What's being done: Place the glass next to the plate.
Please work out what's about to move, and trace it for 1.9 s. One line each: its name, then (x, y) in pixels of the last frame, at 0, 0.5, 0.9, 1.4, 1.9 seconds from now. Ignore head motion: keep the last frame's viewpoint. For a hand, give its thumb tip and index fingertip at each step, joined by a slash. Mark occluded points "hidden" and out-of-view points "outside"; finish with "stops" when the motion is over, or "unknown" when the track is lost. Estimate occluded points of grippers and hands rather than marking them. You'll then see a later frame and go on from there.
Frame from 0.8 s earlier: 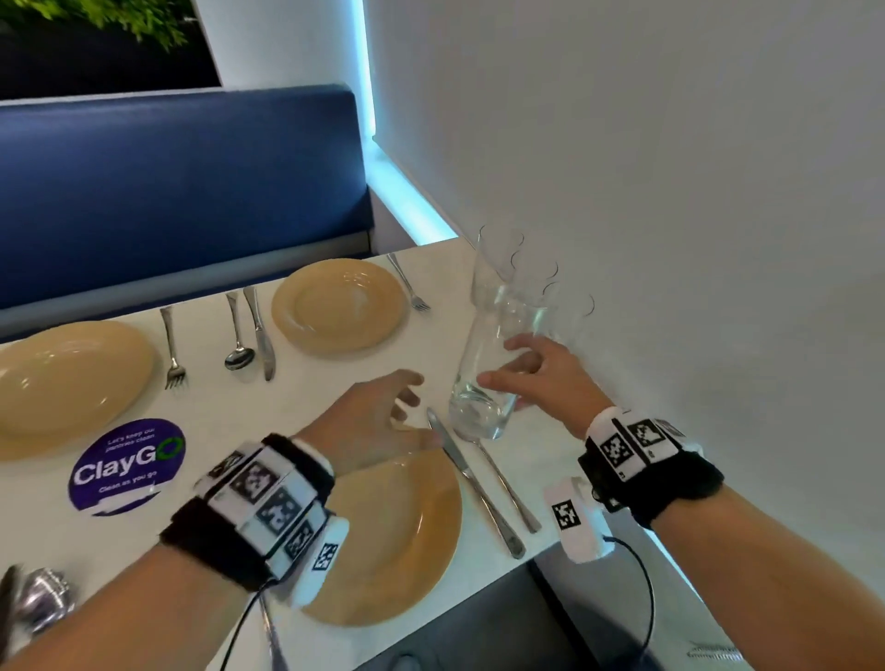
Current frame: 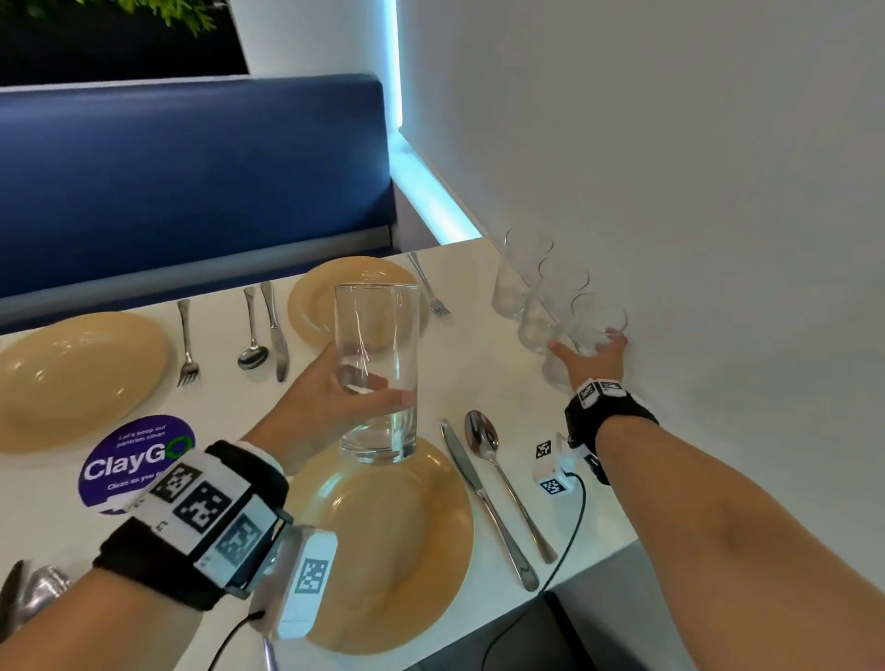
tall clear drinking glass: (378, 371) (268, 375) outside outside outside
tall clear drinking glass: (584, 340) (490, 340) (232, 392) (71, 446) (78, 463)
left hand: (416, 403)/(381, 343) (303, 377)/(275, 353) outside outside outside
right hand: (547, 343)/(604, 331) (458, 345)/(507, 321) (177, 410)/(244, 348) (14, 485)/(88, 404) (35, 517)/(88, 440)

